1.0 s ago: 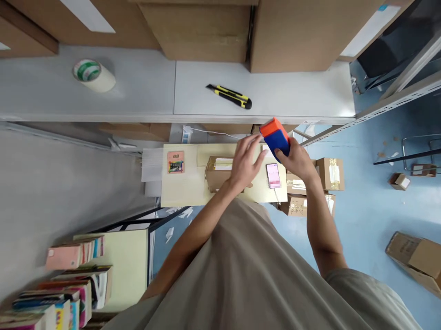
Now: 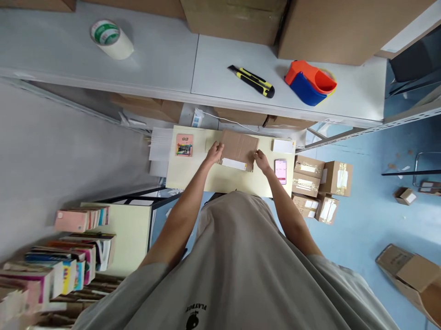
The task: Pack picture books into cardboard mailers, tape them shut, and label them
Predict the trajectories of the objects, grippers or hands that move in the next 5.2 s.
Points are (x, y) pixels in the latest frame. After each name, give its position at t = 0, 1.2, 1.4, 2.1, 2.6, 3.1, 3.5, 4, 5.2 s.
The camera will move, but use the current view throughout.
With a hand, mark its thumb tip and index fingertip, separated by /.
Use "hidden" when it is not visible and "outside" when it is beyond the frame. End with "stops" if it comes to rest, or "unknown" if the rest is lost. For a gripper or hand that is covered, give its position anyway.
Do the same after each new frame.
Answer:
brown cardboard mailer box: (238, 151) (240, 163) (240, 157) (239, 168) (241, 165) (244, 163) (244, 161) (245, 162) (242, 165)
left hand: (226, 140)/(220, 140) (220, 162)/(223, 166) (219, 171)/(223, 169) (219, 179)/(221, 176) (224, 159)/(222, 156) (223, 161)/(221, 164) (222, 158)/(219, 162) (220, 160)/(217, 160) (161, 145)/(159, 149)

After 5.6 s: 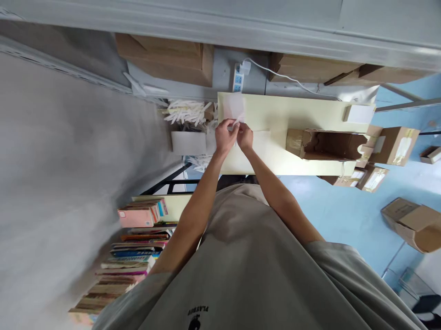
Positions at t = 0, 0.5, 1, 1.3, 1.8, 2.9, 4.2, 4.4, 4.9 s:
brown cardboard mailer box: (328, 145) (328, 145) (328, 145) (328, 145) (328, 145) (328, 145) (320, 141) (319, 140) (324, 149)
small pink picture book: (234, 110) (237, 113) (238, 113) (271, 136) hidden hidden hidden hidden hidden
white foam wrapping sheet: (234, 114) (237, 116) (239, 113) (274, 137) (367, 155) (309, 141) (322, 150) stops
left hand: (237, 123)/(237, 122) (236, 124)/(241, 121) (237, 123)/(237, 114) (268, 142)/(276, 128) (344, 150)/(343, 151) (300, 138)/(306, 135) (300, 145)/(300, 121) (298, 142)/(303, 125) (301, 151)/(302, 149)
right hand: (236, 126)/(233, 126) (246, 121)/(245, 125) unknown

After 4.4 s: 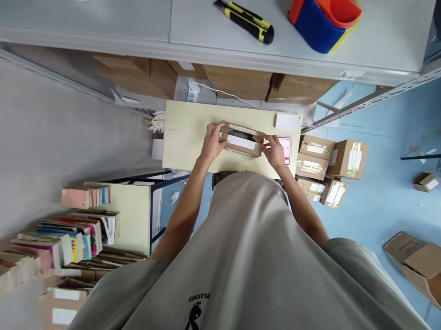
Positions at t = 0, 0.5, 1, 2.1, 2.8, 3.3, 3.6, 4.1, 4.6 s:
brown cardboard mailer box: (242, 140) (247, 148) (247, 149) (244, 148) stops
orange and blue tape dispenser: (324, 22) (324, 22) (324, 22) (317, 14) (256, 142) (242, 164) (238, 162) (238, 161) (230, 148)
left hand: (227, 143)/(224, 126) (227, 149)/(229, 148) (229, 146)/(226, 147) (310, 37)/(308, 43) (251, 159)/(248, 158) (230, 150)/(235, 152) (228, 153)/(232, 156) (223, 153)/(225, 158) (228, 145)/(228, 151)
right hand: (261, 145)/(259, 137) (266, 149)/(263, 149) (266, 149)/(266, 150) (305, 2)/(311, 16) (251, 152)/(251, 142) (246, 173)/(254, 167) (242, 172)/(252, 166) (239, 164)/(259, 165) (229, 151)/(255, 154)

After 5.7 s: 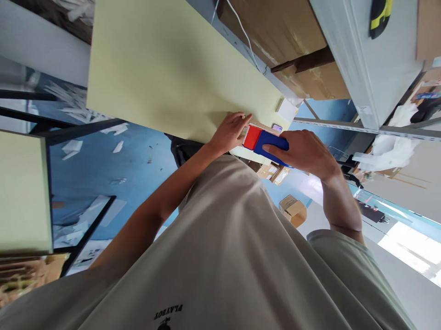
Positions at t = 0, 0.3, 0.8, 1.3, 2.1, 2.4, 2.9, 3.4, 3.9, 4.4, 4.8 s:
brown cardboard mailer box: (247, 134) (254, 136) (251, 135) (237, 128) (236, 129) (236, 129) (295, 156) (295, 156) (260, 139) (247, 133) (259, 111)
orange and blue tape dispenser: (267, 145) (282, 149) (279, 148) (265, 142) (285, 154) (273, 148) (331, 130) outside (411, 92) stops
left hand: (243, 135)/(253, 117) (241, 139)/(251, 115) (239, 131)/(233, 122) (220, 112)/(217, 116) (217, 111)/(214, 111) (217, 111)/(212, 111) (303, 128)/(304, 112) (395, 108)/(394, 89) (221, 110)/(214, 108) (223, 121)/(220, 121) (225, 116)/(222, 109)
right hand: (262, 146)/(278, 152) (273, 148)/(288, 155) (262, 145)/(272, 141) (248, 137)/(253, 131) (268, 151)/(275, 152) (262, 146)/(265, 145) (306, 130)/(307, 127) (404, 62)/(394, 49) (272, 131)/(266, 130) (253, 136)/(247, 136) (262, 137)/(260, 125)

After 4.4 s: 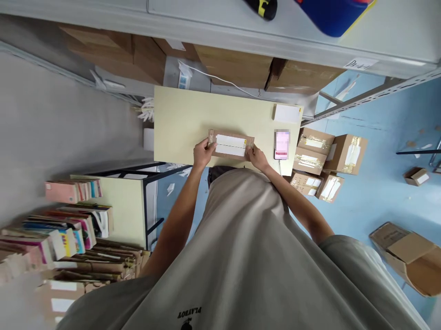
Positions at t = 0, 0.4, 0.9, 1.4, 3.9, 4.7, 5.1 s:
brown cardboard mailer box: (231, 146) (236, 124) (234, 130) stops
white shipping label: (287, 114) (287, 114) (287, 114) (283, 115) (264, 124) (263, 146) (255, 145)
left hand: (216, 143)/(215, 144) (216, 139)/(214, 134) (219, 139)/(215, 123) (275, 116)/(273, 115) (255, 136)/(251, 131) (249, 159)/(243, 162) (239, 160)/(234, 164)
right hand: (249, 147)/(247, 149) (257, 145)/(255, 135) (277, 136)/(276, 130) (296, 119)/(294, 120) unknown

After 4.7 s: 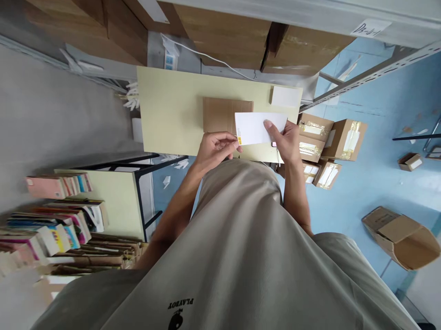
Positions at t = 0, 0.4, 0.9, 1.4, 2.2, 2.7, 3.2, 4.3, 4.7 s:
white shipping label: (260, 128) (250, 128) (214, 121) (125, 125) (111, 126) (74, 110) (102, 115) (211, 120) (229, 129)
left hand: (245, 143)/(238, 148) (234, 145)/(228, 150) (199, 141)/(198, 145) (138, 137)/(144, 141) (127, 134)/(129, 135) unknown
right hand: (265, 119)/(265, 126) (254, 120)/(256, 127) (221, 112)/(230, 121) (125, 130)/(148, 133) (100, 125)/(125, 133) (67, 109)/(118, 126) (101, 113)/(140, 128) (229, 126)/(231, 132) (243, 128)/(244, 136)

